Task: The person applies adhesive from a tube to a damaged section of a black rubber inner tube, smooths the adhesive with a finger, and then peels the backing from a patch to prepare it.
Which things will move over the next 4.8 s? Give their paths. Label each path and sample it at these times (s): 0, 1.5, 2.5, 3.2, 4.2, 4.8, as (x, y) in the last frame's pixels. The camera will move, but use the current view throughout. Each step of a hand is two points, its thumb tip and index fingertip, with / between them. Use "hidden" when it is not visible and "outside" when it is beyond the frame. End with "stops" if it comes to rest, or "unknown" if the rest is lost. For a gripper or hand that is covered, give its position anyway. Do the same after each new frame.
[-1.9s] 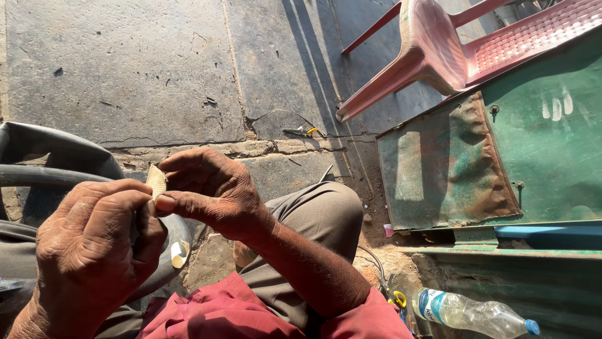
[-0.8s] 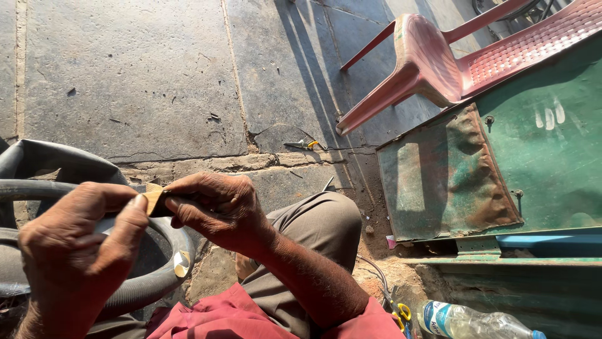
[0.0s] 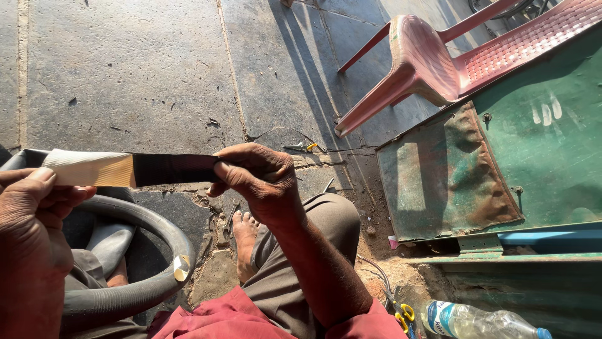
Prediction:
black rubber patch strip: (177, 169) (221, 142) (181, 185) (129, 173) (171, 150) (142, 201)
cream patch backing strip: (87, 169) (200, 277) (163, 219) stops
black rubber inner tube: (118, 207) (118, 207) (118, 207) (112, 245) (89, 256) (102, 254)
left hand: (41, 178)/(47, 182) (206, 278)/(204, 251) outside outside outside outside
right hand: (224, 168)/(217, 159) (245, 142)/(235, 136) (200, 184)/(189, 176) (163, 173)/(158, 163) (181, 160)/(180, 150) (152, 205)/(148, 197)

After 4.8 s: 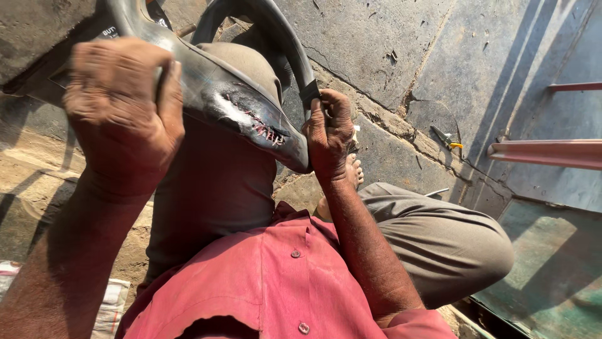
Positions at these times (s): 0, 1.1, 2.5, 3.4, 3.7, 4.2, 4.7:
black rubber patch strip: (311, 94) (310, 96) (204, 98) (225, 107) (227, 109) (229, 98) (238, 104)
black rubber inner tube: (226, 99) (251, 104) (260, 118) (267, 127) (268, 126) (267, 122) (271, 125)
left hand: (177, 71)/(160, 59) (244, 160)/(170, 84) (245, 156)/(166, 84) (242, 158)/(162, 87) (240, 158)/(170, 92) (242, 160)/(186, 98) (240, 159)/(191, 98)
right hand: (315, 104)/(319, 95) (347, 102)/(353, 89) (240, 100)/(232, 86) (269, 100)/(265, 88) (271, 96)/(270, 85) (267, 79)/(263, 64) (276, 101)/(272, 88)

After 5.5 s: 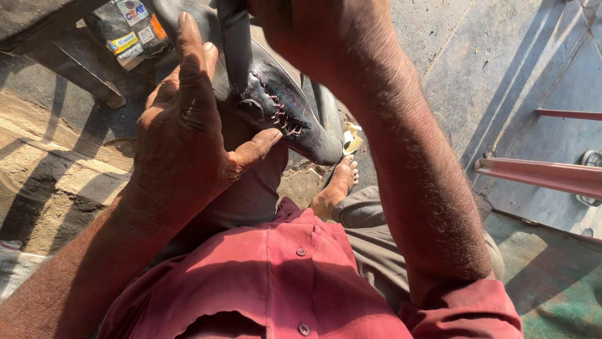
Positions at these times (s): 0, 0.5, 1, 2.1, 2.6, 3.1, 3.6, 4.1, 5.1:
black rubber patch strip: hidden hidden hidden (278, 53) (263, 54) (262, 74) (272, 87) (268, 56) (264, 54)
black rubber inner tube: (268, 96) (267, 95) (259, 92) (259, 97) (260, 96) (259, 103) (266, 109) (265, 99) (260, 98)
left hand: (273, 137)/(181, 21) (270, 138)/(171, 14) (272, 143)/(164, 25) (276, 144)/(170, 24) (277, 140)/(178, 21) (279, 137)/(219, 49) (280, 137)/(240, 57) (276, 138)/(218, 44) (277, 143)/(213, 46)

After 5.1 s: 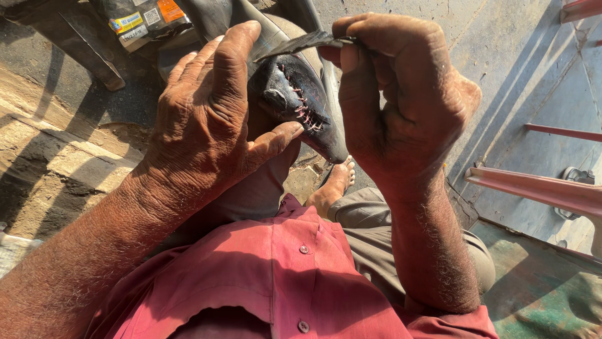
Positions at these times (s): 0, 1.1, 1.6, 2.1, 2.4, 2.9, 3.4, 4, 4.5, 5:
black rubber patch strip: (303, 41) (304, 80) (298, 99) (301, 90) (298, 89) (291, 90) (311, 94) (311, 86) (381, 96) (391, 102)
black rubber inner tube: (287, 88) (298, 101) (290, 92) (300, 85) (299, 83) (300, 85) (310, 87) (303, 76) (374, 91) (384, 112)
left hand: (295, 135)/(249, 27) (302, 131)/(277, 53) (289, 137)/(271, 53) (292, 128)/(270, 57) (288, 126)/(269, 54) (287, 127)/(263, 52) (293, 129)/(278, 50) (297, 68)/(247, 81) (382, 70)/(382, 68) (408, 95)/(406, 97)
right hand: (353, 45)/(359, 39) (346, 83)/(350, 70) (334, 138)/(334, 122) (334, 133)/(332, 118) (323, 137)/(326, 118) (297, 176)/(313, 124) (364, 131)/(357, 101) (344, 121)/(332, 105) (378, 135)/(356, 105) (421, 112)/(387, 103)

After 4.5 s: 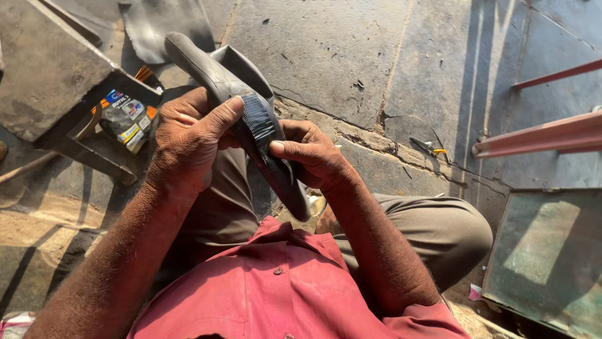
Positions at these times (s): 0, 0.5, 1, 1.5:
black rubber patch strip: (260, 119) (282, 118) (291, 87) (285, 84)
black rubber inner tube: (252, 118) (282, 128) (290, 83) (283, 101)
left hand: (236, 103)/(245, 101) (283, 109)/(286, 110) (303, 118)/(300, 110) (291, 116)/(293, 118)
right hand: (276, 147)/(258, 132) (314, 114)/(290, 119) (310, 85)/(307, 73) (303, 83)/(297, 65)

